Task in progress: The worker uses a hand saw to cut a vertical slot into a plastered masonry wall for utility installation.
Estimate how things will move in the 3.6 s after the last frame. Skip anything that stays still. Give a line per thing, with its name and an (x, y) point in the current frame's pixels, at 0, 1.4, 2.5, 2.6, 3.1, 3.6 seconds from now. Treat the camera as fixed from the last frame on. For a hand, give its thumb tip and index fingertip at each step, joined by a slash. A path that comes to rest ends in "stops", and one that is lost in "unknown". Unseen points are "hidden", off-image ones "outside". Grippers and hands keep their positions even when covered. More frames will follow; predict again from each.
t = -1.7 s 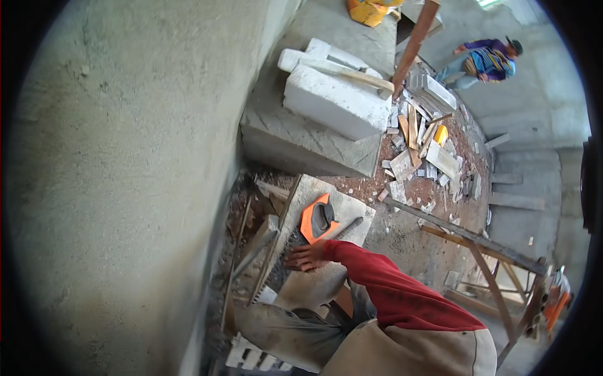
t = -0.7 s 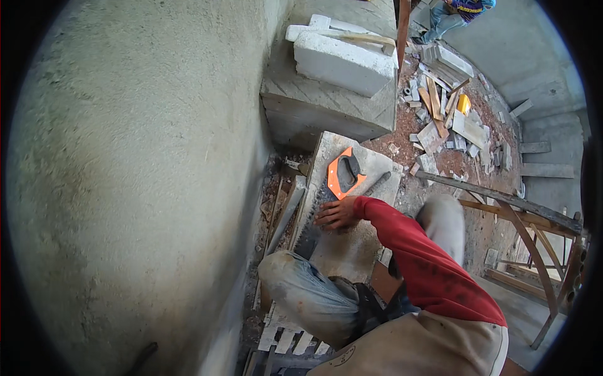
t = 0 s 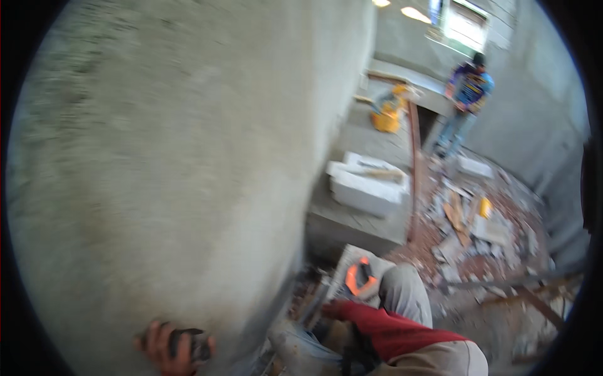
black tape measure with green blade: (188, 345) (203, 331) (242, 356) (228, 367) (234, 374) (248, 188)
left hand: (202, 340)/(181, 336) (219, 320)/(189, 319) (263, 342)/(198, 340) (245, 351)/(182, 358) (200, 302)/(210, 298) (209, 136)/(226, 144)
right hand: (332, 316)/(323, 314) (338, 277)/(347, 258) (235, 348)/(224, 334) (219, 364)/(210, 347) unknown

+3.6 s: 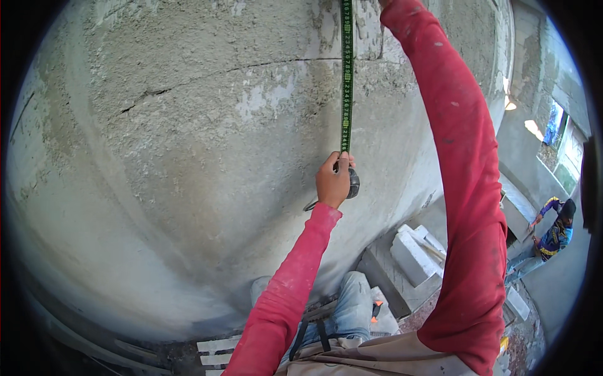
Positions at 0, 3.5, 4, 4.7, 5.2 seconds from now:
black tape measure with green blade: (350, 182) (363, 178) (365, 171) (370, 178) (373, 185)
left hand: (345, 154)/(349, 162) (356, 150)/(355, 160) (357, 148)/(358, 159) (362, 155)/(358, 165) (371, 179)/(365, 177)

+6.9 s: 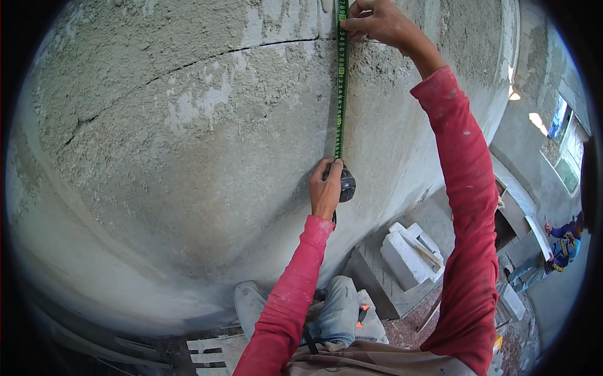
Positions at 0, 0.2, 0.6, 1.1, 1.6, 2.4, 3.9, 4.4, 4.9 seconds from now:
black tape measure with green blade: (344, 184) (345, 186) (342, 187) (343, 187) (345, 189) (345, 189) (339, 189) (236, 252) (198, 253)
left hand: (336, 162)/(340, 161) (338, 157)/(343, 162) (333, 151)/(341, 167) (332, 150)/(342, 168) (331, 152)/(339, 169) (330, 155)/(340, 170) (328, 153)/(335, 164) (252, 204)/(262, 211) (181, 222)/(196, 228)
right hand: (345, 22)/(354, 27) (349, 29)/(358, 31) (344, 30)/(352, 35) outside/(349, 8) outside outside outside unknown

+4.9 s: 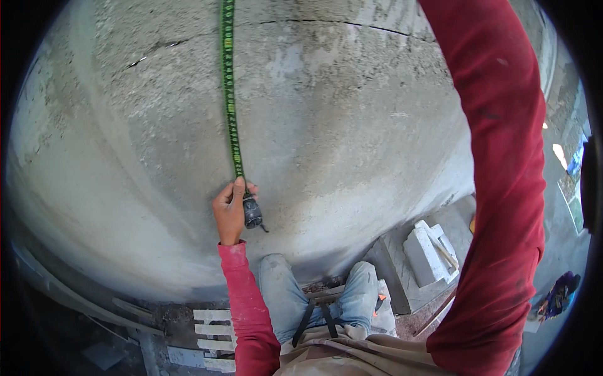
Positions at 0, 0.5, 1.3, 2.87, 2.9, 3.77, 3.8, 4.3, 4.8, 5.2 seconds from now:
black tape measure with green blade: (251, 212) (299, 259) (333, 307) (386, 321) stops
long wooden straightedge plank: (436, 319) (436, 319) (436, 319) (436, 319) (436, 319) (436, 319) (436, 319) (436, 319) (496, 215) (484, 222)
left hand: (237, 178)/(249, 188) (298, 251)/(294, 241) (337, 315)/(337, 292) (293, 281)/(294, 273) (294, 282)/(295, 274) (305, 296)/(307, 291) (303, 295)/(306, 290) (265, 229)/(263, 221) (344, 167)/(342, 152) (344, 166)/(343, 154)

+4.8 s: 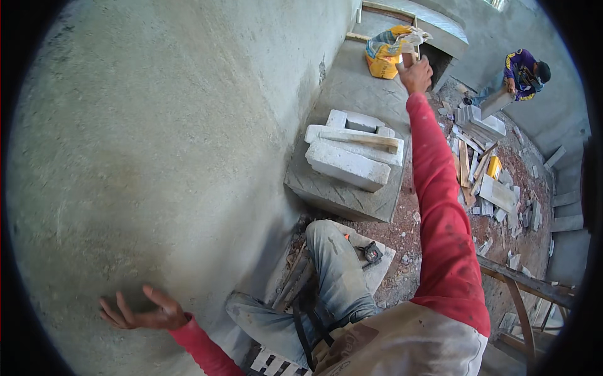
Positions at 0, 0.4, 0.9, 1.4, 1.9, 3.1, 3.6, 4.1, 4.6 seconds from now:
long wooden straightedge plank: (408, 80) (410, 125) (428, 191) (418, 243) (408, 256) outside (99, 320) (100, 313) (97, 337)
left hand: (137, 288)/(116, 293) (137, 278)/(120, 283) (151, 290)/(135, 288) (406, 256)/(395, 218) (430, 272)/(435, 242) outside outside unknown
right hand: (396, 65)/(423, 57) (404, 80)/(419, 67) (421, 178)/(433, 169) (434, 223)/(450, 208) (443, 232)/(433, 220) (347, 184)/(317, 166) (110, 149)/(127, 175) (112, 158)/(129, 172) (107, 155)/(123, 168)

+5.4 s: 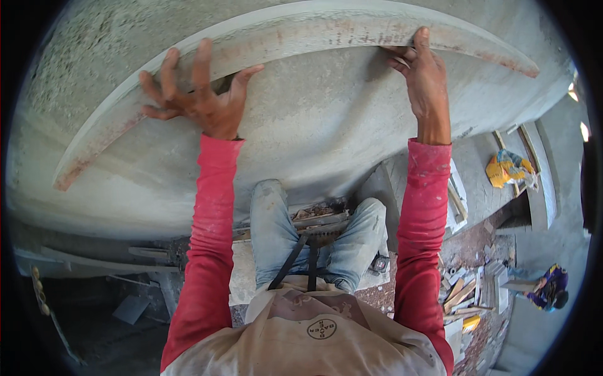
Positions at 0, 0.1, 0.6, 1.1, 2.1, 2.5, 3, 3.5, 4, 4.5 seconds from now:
long wooden straightedge plank: (283, 34) (295, 33) (289, 34) (293, 30) (255, 20) (276, 11) (280, 35) (284, 35) (283, 35) (242, 43)
small dark-handled hatchet: hidden hidden hidden hidden (375, 261) (353, 263) (369, 281) (427, 153) (429, 69) (437, 67)
left hand: (269, 66)/(221, 42) (272, 65)/(222, 37) (276, 64)/(226, 36) (271, 64)/(220, 37) (238, 43)/(192, 33) (254, 49)/(193, 28) (285, 60)/(236, 35) (273, 63)/(222, 42) (270, 64)/(193, 45) (254, 60)/(135, 103)
right hand: (428, 30)/(400, 36) (428, 30)/(401, 35) (430, 34)/(401, 33) (426, 31)/(397, 33) (374, 262)/(376, 263) (348, 264)/(351, 258) (367, 276)/(369, 271) (437, 125)/(433, 123) (445, 36)/(437, 44) (445, 28)/(438, 42)

